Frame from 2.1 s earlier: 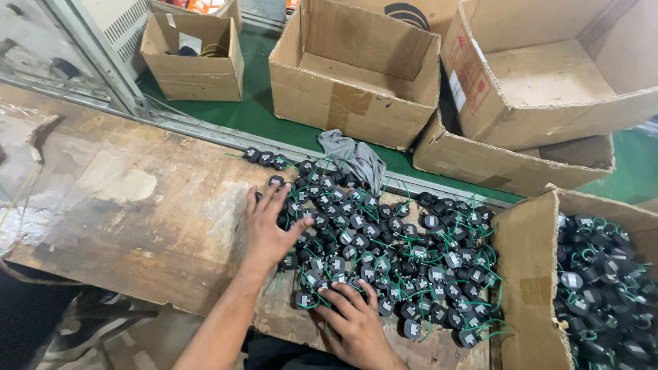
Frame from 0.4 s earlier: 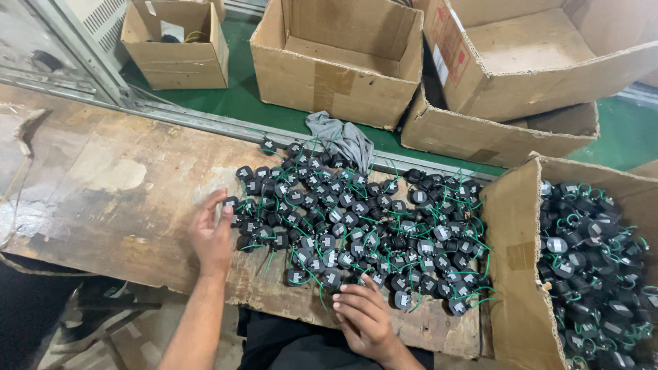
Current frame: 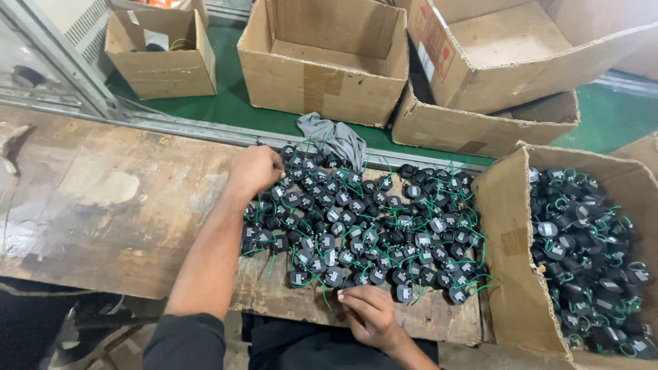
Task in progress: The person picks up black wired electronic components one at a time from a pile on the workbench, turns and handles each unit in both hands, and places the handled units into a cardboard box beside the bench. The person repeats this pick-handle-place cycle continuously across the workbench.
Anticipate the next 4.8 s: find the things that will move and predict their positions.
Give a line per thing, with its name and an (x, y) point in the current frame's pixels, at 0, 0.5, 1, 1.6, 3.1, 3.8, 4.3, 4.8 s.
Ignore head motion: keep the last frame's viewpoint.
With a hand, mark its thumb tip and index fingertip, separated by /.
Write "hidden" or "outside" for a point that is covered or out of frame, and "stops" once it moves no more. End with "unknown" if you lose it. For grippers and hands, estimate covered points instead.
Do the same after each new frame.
black component with green wire: hidden hidden (303, 165) (370, 216) (420, 178) (390, 182) (371, 185) hidden
left hand: (283, 174)/(281, 168) (287, 170)/(288, 154) (300, 176)/(300, 169) (349, 213)/(364, 187) (304, 181)/(306, 174) (339, 177)/(348, 163) (352, 179)/(338, 166) (347, 172)/(344, 159)
right hand: (344, 304)/(342, 298) (343, 298)/(338, 291) (360, 273)/(365, 259) (365, 236)/(381, 168) (408, 180)/(398, 155) (342, 211)/(342, 181) (342, 191)/(348, 169) (343, 200)/(345, 172)

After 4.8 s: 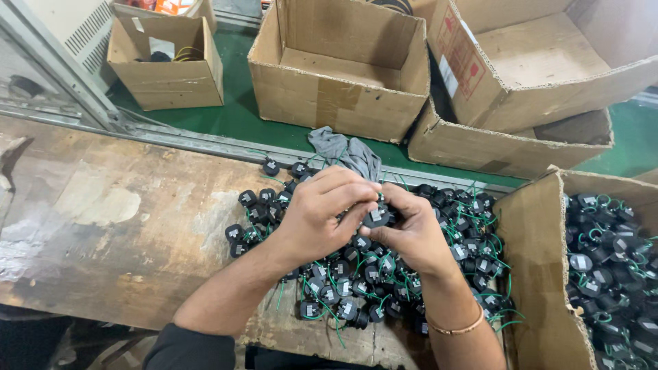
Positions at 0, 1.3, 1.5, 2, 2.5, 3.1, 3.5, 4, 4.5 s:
black component with green wire: hidden (397, 214) (459, 195) hidden hidden hidden hidden hidden hidden
black component with green wire: (376, 215) (414, 196) (473, 179) hidden hidden hidden hidden hidden hidden
black component with green wire: hidden hidden hidden hidden hidden (362, 221) (358, 222) (366, 206) (362, 209)
left hand: (372, 207)/(370, 194) (361, 207)/(354, 190) (327, 182)/(324, 163) (315, 206)/(324, 195) (317, 203)/(322, 198) (357, 206)/(355, 196) (367, 201)/(363, 190) (364, 204)/(355, 193) (376, 224)/(385, 192)
right hand: (364, 232)/(366, 201) (419, 207)/(408, 182) (495, 197)/(494, 162) outside (636, 240)/outside (347, 247)/(354, 180) (357, 244)/(353, 211) (353, 229)/(364, 201) (350, 234)/(350, 191)

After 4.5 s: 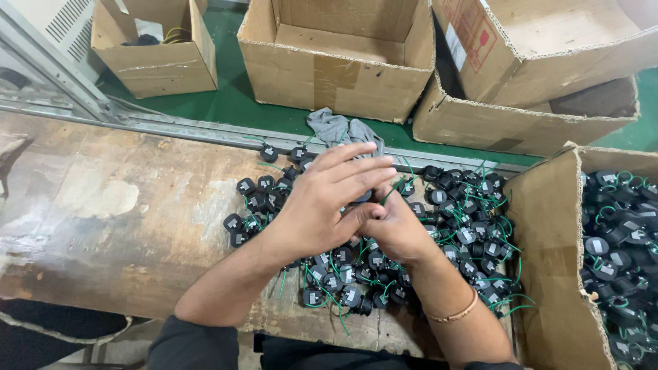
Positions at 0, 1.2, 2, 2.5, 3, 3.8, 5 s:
black component with green wire: (363, 195) (368, 209) (383, 192) (386, 197) (379, 195) (394, 183) (356, 181)
left hand: (377, 211)/(386, 177) (356, 241)/(362, 218) (391, 222)/(383, 209) (356, 223)/(375, 222) (353, 229)/(366, 219) (332, 178)/(350, 170) (353, 211)/(352, 200)
right hand: (351, 221)/(350, 176) (377, 230)/(360, 170) (385, 231)/(388, 161) (383, 243)/(400, 160) (373, 237)/(379, 158) (398, 206)/(392, 137) (374, 208)/(364, 196)

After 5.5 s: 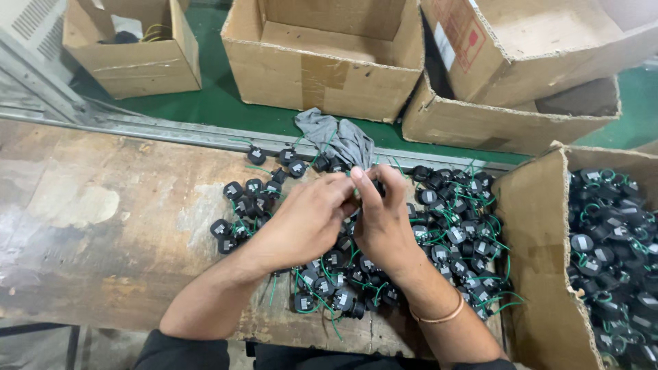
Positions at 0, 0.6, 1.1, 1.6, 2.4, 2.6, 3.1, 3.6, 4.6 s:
black component with green wire: (372, 188) outside hidden hidden hidden hidden hidden hidden hidden
black component with green wire: hidden hidden hidden hidden (349, 188) (357, 222) (370, 210) (406, 196) (387, 205)
left hand: (346, 205)/(349, 193) (197, 137)/(195, 140) (170, 150)/(172, 150) (118, 230)/(99, 211) (332, 189)/(343, 186) (344, 198)/(362, 199) (360, 221)/(357, 204) (314, 217)/(318, 198) (354, 208)/(348, 191)
right hand: (371, 207)/(359, 170) outside outside outside (404, 215)/(415, 161) (359, 244)/(348, 190) (367, 227)/(364, 195) (390, 208)/(398, 171) (355, 220)/(361, 186)

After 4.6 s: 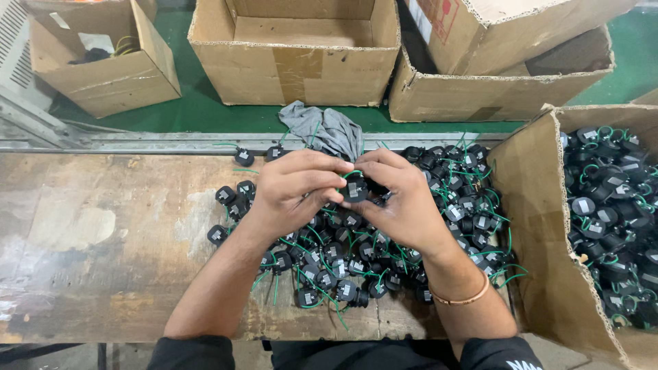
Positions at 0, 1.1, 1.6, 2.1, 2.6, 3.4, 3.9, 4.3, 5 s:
grey cloth rag: (323, 128) (327, 138) (324, 110) stops
black component with green wire: (356, 189) (415, 157) (371, 170) (389, 167) (453, 159) (565, 156) (387, 170) hidden hidden
black component with green wire: hidden (331, 154) (360, 199) (362, 190) (429, 172) (537, 193) (399, 199) (379, 214) (419, 194)
black component with green wire: hidden hidden hidden hidden hidden hidden (354, 202) (348, 205) (388, 178)
black component with green wire: hidden hidden hidden hidden hidden hidden (270, 152) (270, 152) (284, 168)
left hand: (344, 197)/(335, 181) (312, 156)/(316, 152) (343, 188)/(345, 167) (352, 192)/(338, 181) (322, 176)/(322, 173) (323, 178)/(325, 165) (339, 200)/(346, 189) (337, 204)/(335, 191) (286, 145)/(276, 115)
right hand: (348, 208)/(350, 174) (387, 169)/(382, 138) (348, 227)/(343, 182) (355, 203)/(358, 171) (392, 177)/(422, 154) (474, 172)/(502, 164) (359, 220)/(367, 163) (341, 228)/(344, 196) (369, 200)/(377, 164)

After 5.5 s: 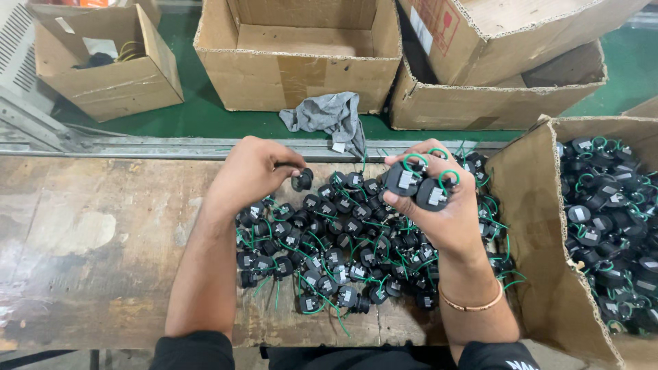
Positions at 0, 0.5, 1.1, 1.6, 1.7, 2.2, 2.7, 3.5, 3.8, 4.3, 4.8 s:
black component with green wire: (433, 194) (374, 189) (392, 190) (443, 172) (444, 170) (376, 189) (406, 204) (395, 222) (620, 138) hidden hidden
black component with green wire: (403, 180) (349, 174) (369, 172) (432, 148) (433, 148) (363, 172) (400, 175) (387, 194) (612, 114) hidden hidden
black component with green wire: (302, 179) (331, 199) (342, 194) (399, 158) (401, 155) (334, 175) (364, 175) (351, 195) (585, 116) hidden hidden
black component with green wire: (247, 162) (247, 162) (247, 162) (248, 163) (252, 164) (331, 211) (355, 204) (342, 231) (565, 141) hidden hidden
left hand: (296, 173)/(303, 162) (332, 174)/(327, 161) (325, 196)/(309, 177) (237, 153)/(231, 144) (245, 154)/(243, 146) (297, 169)/(304, 162) (325, 206)/(327, 186) (345, 223)/(322, 188) (317, 208)/(295, 176) (350, 204)/(352, 181) (339, 214)/(348, 200)
right hand: (382, 197)/(393, 167) (352, 195)/(339, 170) (362, 194)/(358, 161) (420, 172)/(419, 129) (422, 167)/(423, 127) (358, 196)/(354, 159) (369, 209)/(384, 165) (357, 230)/(374, 175) (597, 158)/(624, 129) outside outside

